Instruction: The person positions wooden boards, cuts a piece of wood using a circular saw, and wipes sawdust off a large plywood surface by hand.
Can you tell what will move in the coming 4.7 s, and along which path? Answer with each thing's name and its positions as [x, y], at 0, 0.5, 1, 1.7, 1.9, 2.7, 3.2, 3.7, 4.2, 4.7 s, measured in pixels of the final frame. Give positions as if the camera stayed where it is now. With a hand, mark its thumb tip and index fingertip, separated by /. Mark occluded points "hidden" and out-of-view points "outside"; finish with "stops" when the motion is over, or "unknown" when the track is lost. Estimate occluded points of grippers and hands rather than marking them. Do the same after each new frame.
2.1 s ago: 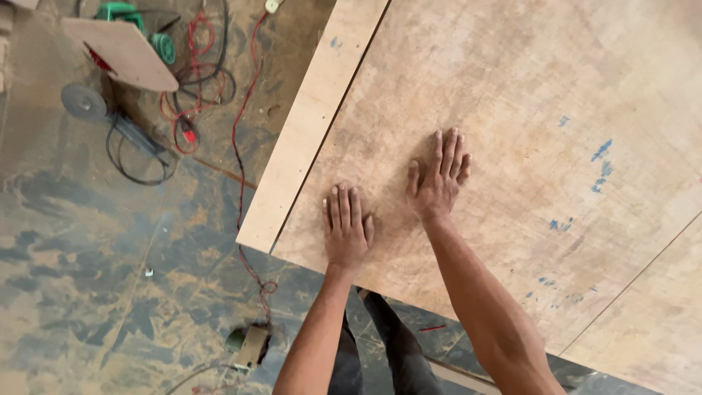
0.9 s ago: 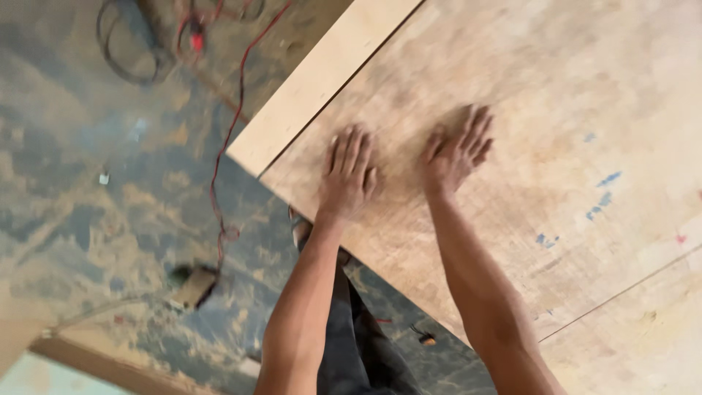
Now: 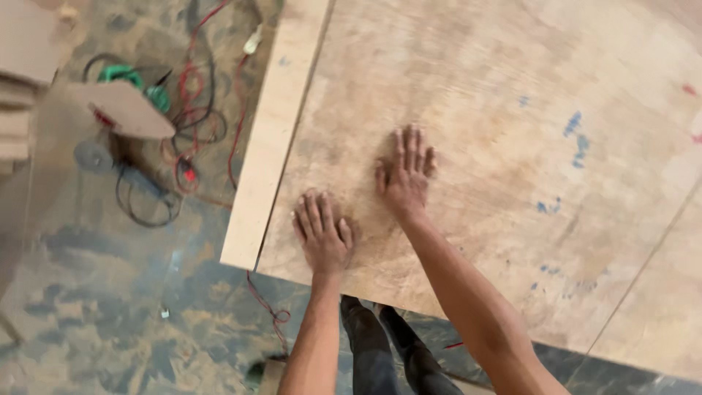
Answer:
left hand: [342, 218]/[323, 194] [454, 226]/[448, 189] [510, 203]/[514, 174] [514, 203]/[520, 173] [511, 203]/[515, 174] [519, 203]/[518, 174] [534, 211]/[535, 182] [557, 217]/[565, 186] [543, 218]/[547, 193] [293, 282]/[255, 292]
right hand: [380, 164]/[400, 131] [450, 165]/[458, 137] [595, 171]/[638, 150] [600, 216]/[634, 194] [571, 187]/[604, 169] [584, 280]/[609, 268] [597, 290]/[621, 278] [591, 285]/[618, 273] [575, 279]/[605, 269] [376, 246]/[377, 227]

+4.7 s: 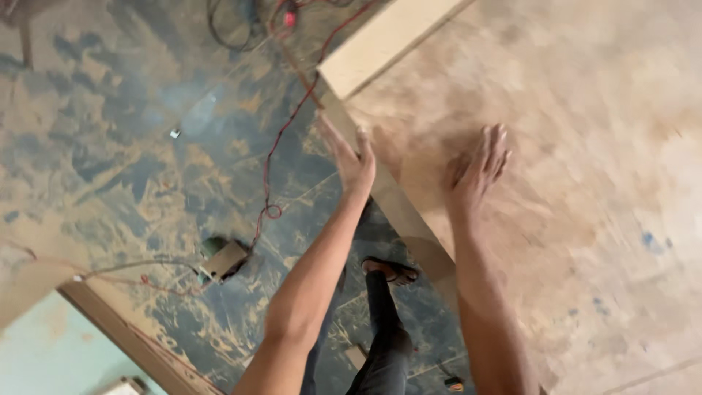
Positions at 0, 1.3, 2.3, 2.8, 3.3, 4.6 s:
left hand: [363, 128]/[319, 111] [461, 153]/[432, 118] outside outside outside outside
right hand: [463, 152]/[489, 126] [585, 255]/[632, 251] outside outside outside outside

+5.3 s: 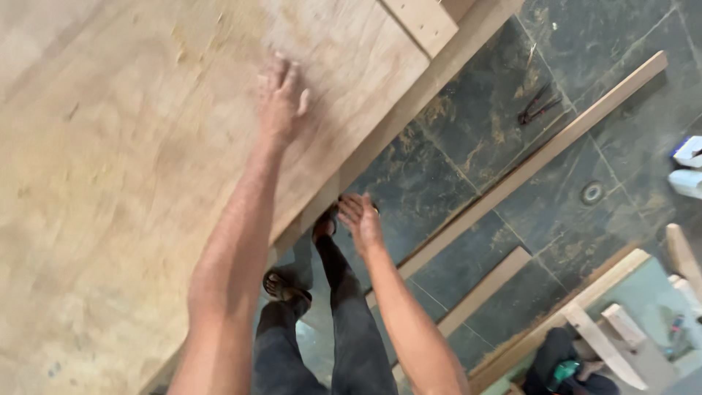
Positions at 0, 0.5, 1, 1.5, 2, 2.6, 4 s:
left hand: [304, 95]/[296, 66] [182, 379]/[198, 354] outside outside outside outside outside
right hand: [367, 195]/[349, 194] [151, 355]/[144, 344] outside outside outside outside outside

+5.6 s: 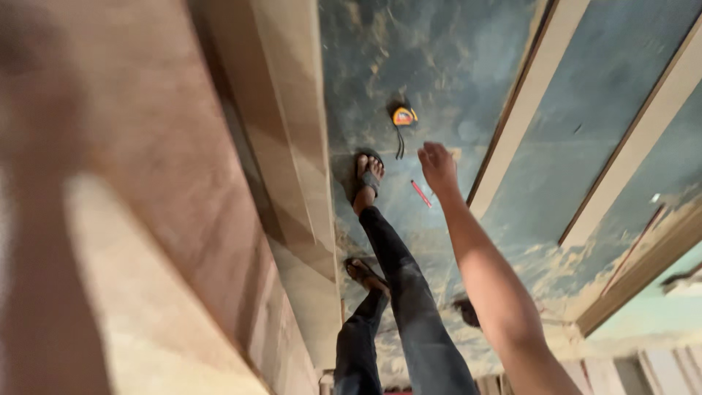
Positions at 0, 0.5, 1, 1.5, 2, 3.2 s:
red pencil: [420, 192] [419, 189] [427, 122] [391, 94] [414, 320] outside
yellow and black tape measure: [403, 114] [403, 114] [403, 114] [363, 121] [398, 327] outside
right hand: [422, 152]/[427, 145] [424, 189]/[431, 183] [422, 130]/[422, 126] [364, 109]/[394, 99] [400, 339]/[415, 293] outside

